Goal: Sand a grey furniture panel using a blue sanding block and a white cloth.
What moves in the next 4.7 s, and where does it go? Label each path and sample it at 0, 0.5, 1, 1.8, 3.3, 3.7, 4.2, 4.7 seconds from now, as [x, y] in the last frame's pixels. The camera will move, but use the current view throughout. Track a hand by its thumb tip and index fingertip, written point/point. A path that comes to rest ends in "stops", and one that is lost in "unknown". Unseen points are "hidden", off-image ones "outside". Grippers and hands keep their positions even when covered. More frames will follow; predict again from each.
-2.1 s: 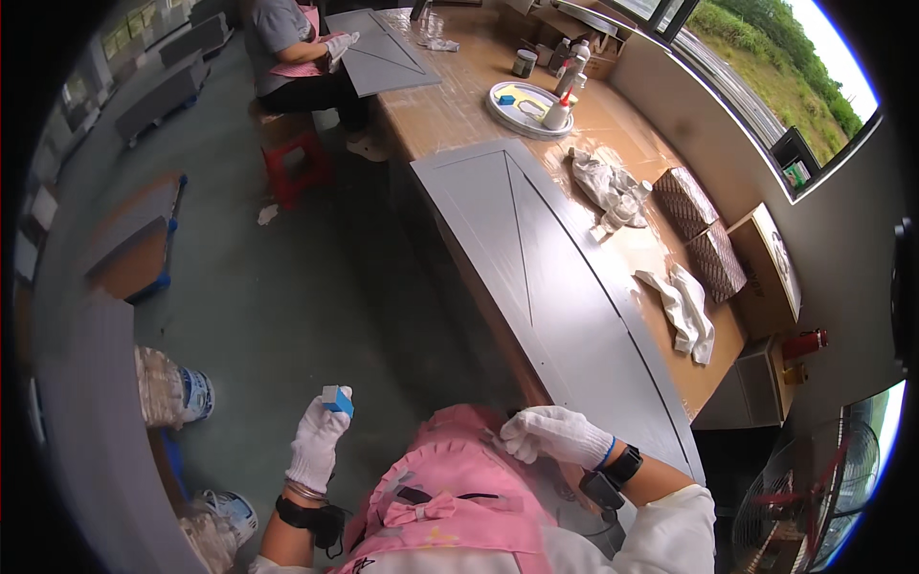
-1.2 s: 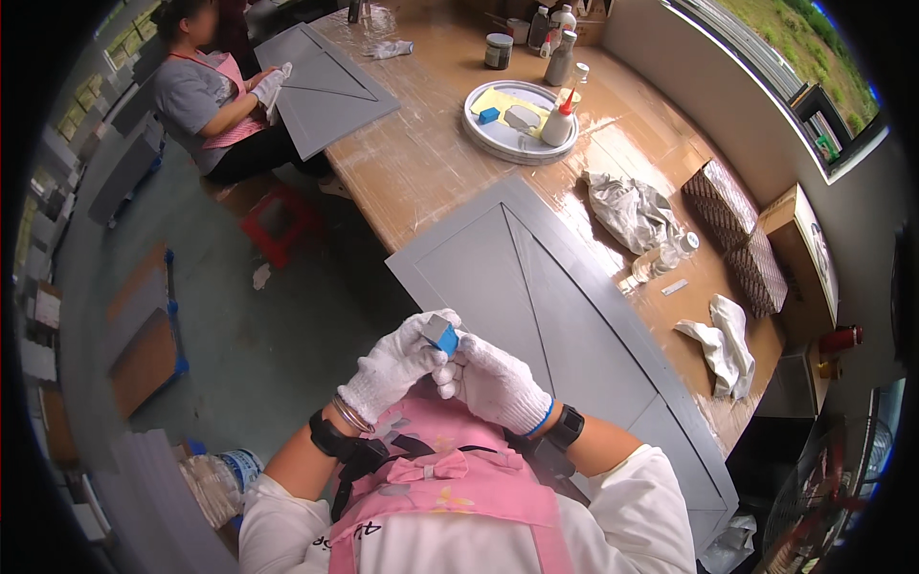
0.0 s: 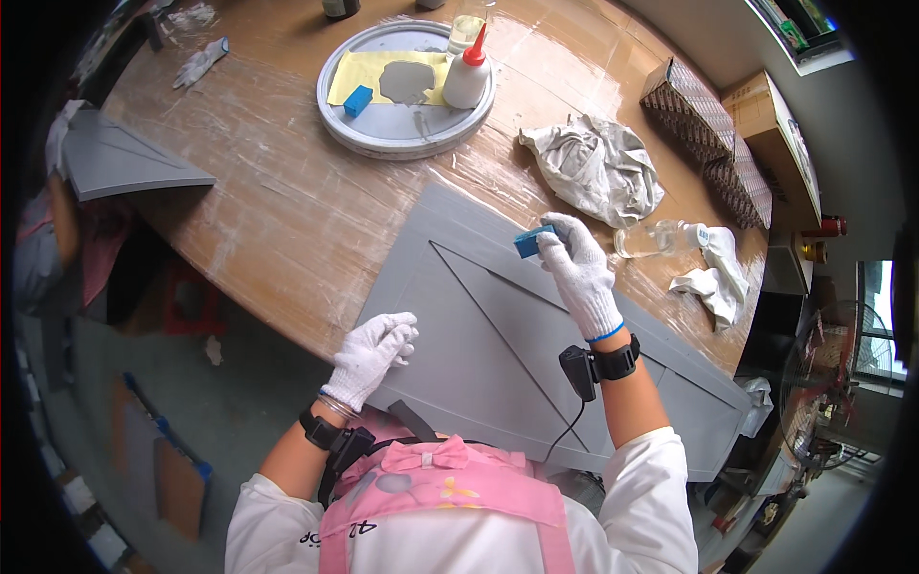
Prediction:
blue sanding block: [534, 241] [483, 212] [490, 228] [624, 305] [669, 327] stops
left hand: [407, 330]/[411, 320] [406, 334]/[411, 325] [404, 337]/[410, 327] [386, 331]/[390, 321] [341, 282]/[337, 257] [324, 272]/[299, 230] [323, 251]/[266, 198] [313, 250]/[256, 197]
right hand: [544, 239]/[545, 223] [483, 209]/[486, 189] [495, 229]/[494, 208] [624, 298]/[625, 284] [679, 323]/[677, 308] stops

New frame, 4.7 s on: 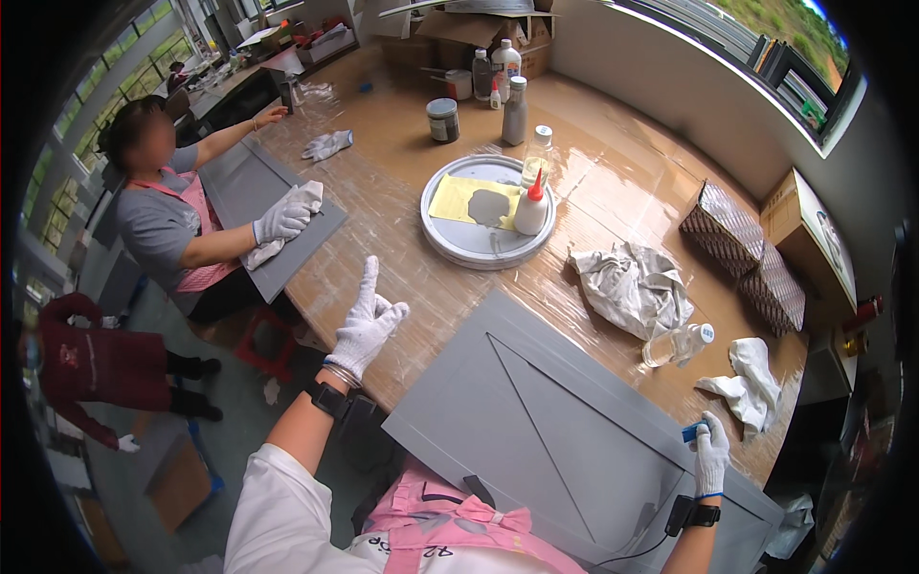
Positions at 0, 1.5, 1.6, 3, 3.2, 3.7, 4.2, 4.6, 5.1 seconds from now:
blue sanding block: [694, 432] [680, 431] [679, 429] [712, 463] [732, 475] [747, 486] [752, 495] [765, 505] [769, 507]
left hand: [401, 309]/[369, 260] [523, 473]/[523, 457] [526, 477]/[526, 460] [581, 503]/[580, 483] [592, 510]/[591, 487] [632, 529]/[647, 504] [629, 527]/[645, 500] [621, 522]/[641, 496] [622, 515]/[642, 487]
right hand: [704, 427]/[705, 415] [687, 430]/[690, 416] [685, 428]/[688, 414] [717, 458]/[719, 447] [736, 468]/[738, 457] [750, 482]/[753, 471] [758, 490]/[759, 480] [770, 499]/[770, 491] [775, 503]/[776, 494]

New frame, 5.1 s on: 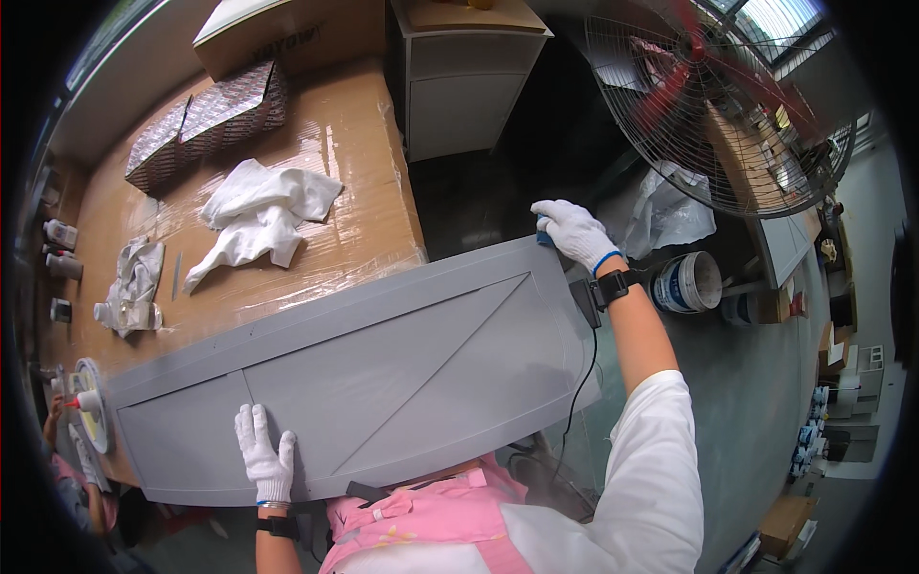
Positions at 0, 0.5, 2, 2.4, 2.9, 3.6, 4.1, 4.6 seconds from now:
blue sanding block: [544, 234] [572, 239] [575, 245] [583, 256] [624, 358] [615, 370] [621, 372] [624, 377]
left hand: [285, 438]/[256, 407] [260, 425]/[238, 407] [261, 417]/[241, 398] [262, 412]/[241, 394] [256, 399]/[237, 380] [254, 386]/[235, 367] stops
right hand: [545, 221]/[538, 209] [579, 224]/[577, 215] [583, 226]/[581, 219] [591, 245]/[590, 237] [634, 354]/[634, 341] [628, 373]/[626, 364] [624, 379]/[637, 368] [616, 384]/[633, 377]

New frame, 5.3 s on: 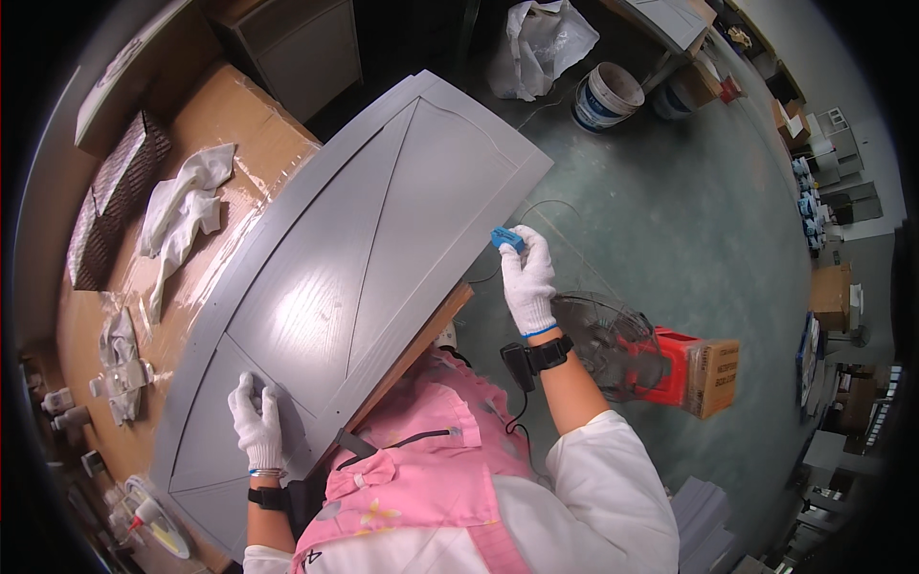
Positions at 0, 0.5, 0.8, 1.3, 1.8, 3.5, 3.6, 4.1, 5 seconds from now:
blue sanding block: [507, 240] [435, 338] [430, 335] [354, 430] [333, 457] [258, 554] [255, 555] [267, 537] [298, 365]
left hand: [267, 393]/[247, 377] [289, 444]/[270, 421] [294, 478]/[273, 461] [335, 535]/[320, 527] [331, 560]/[314, 554] outside outside outside [109, 389]/[100, 391]
right hand: [501, 248]/[516, 232] [436, 344]/[446, 322] [425, 344]/[438, 324] [359, 439]/[356, 422] [332, 462]/[330, 450] [265, 554]/[251, 555] [263, 555]/[249, 557] [270, 537]/[258, 534] [300, 359]/[295, 352]

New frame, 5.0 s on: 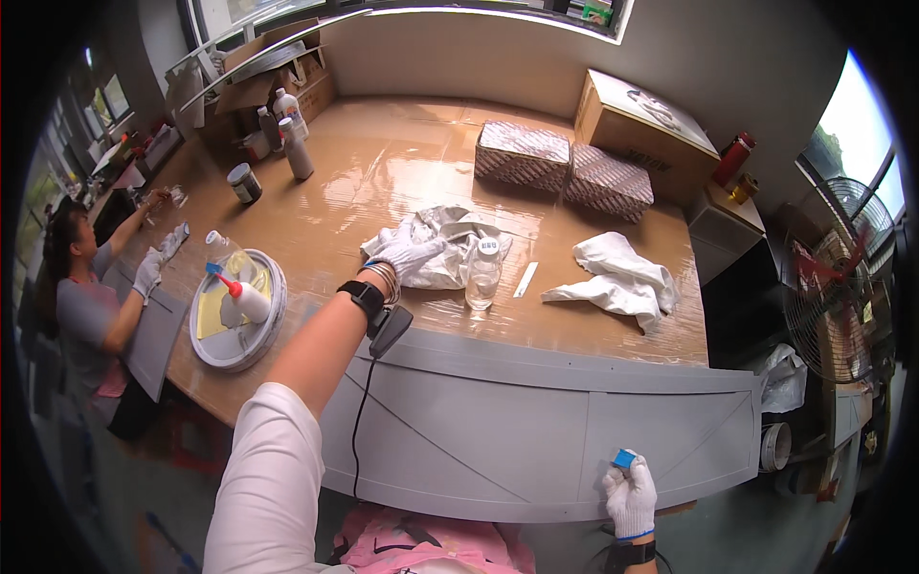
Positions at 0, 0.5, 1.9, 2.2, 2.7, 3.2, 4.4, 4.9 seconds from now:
blue sanding block: [623, 461] [655, 482] [491, 436] [494, 437] [490, 439] [490, 440] [680, 458] [673, 452]
crumpled off-white cloth: [438, 247] [425, 245] [281, 462] [287, 479] [320, 472] [447, 491] [372, 487] [303, 470]
left hand: [443, 247]/[404, 218] [412, 241]/[405, 236] [293, 471]/[293, 455] [282, 480]/[273, 451] [339, 493]/[342, 479] [473, 525]/[483, 511] [403, 502]/[408, 488] [316, 477]/[312, 456]
right hand: [637, 462]/[630, 453] [669, 479]/[659, 474] [506, 438]/[502, 432] [508, 440]/[503, 433] [506, 441]/[499, 435] [516, 442]/[509, 435] [690, 461]/[686, 456] [682, 452]/[676, 448]

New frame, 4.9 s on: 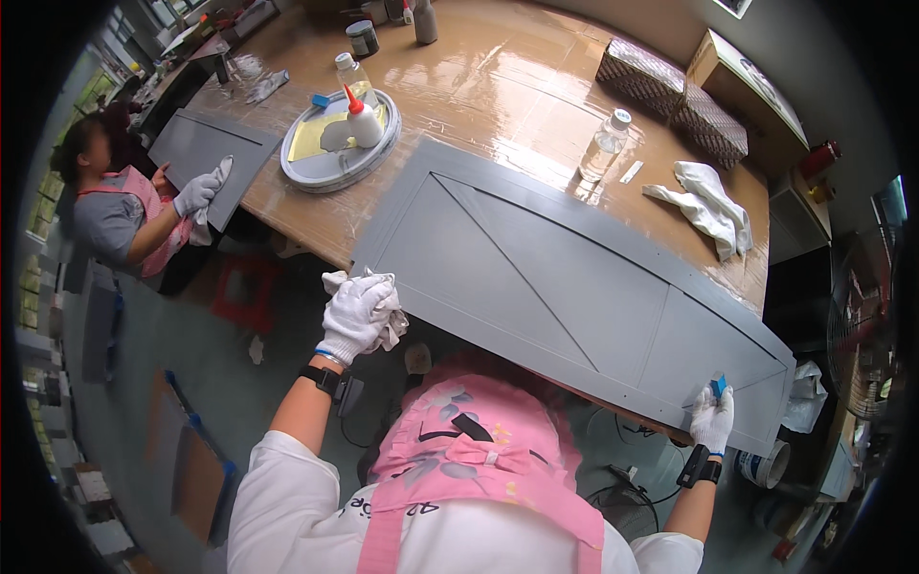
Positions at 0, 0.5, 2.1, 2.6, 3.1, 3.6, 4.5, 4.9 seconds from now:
blue sanding block: [718, 386] [491, 244] [457, 176] [455, 177] [454, 176] [444, 175] [435, 191] [425, 211]
crumpled off-white cloth: [366, 307] [324, 317] [333, 319] [331, 325] stops
left hand: [385, 310]/[389, 284] [328, 308]/[341, 271] [337, 319]/[346, 282] [337, 320]/[343, 289] stops
right hand: [727, 388]/[721, 384] [508, 240]/[501, 232] [458, 173]/[464, 170] [456, 179]/[465, 172] [452, 180]/[465, 169] [444, 177]/[453, 164] [434, 196]/[444, 181] [424, 220]/[433, 204]

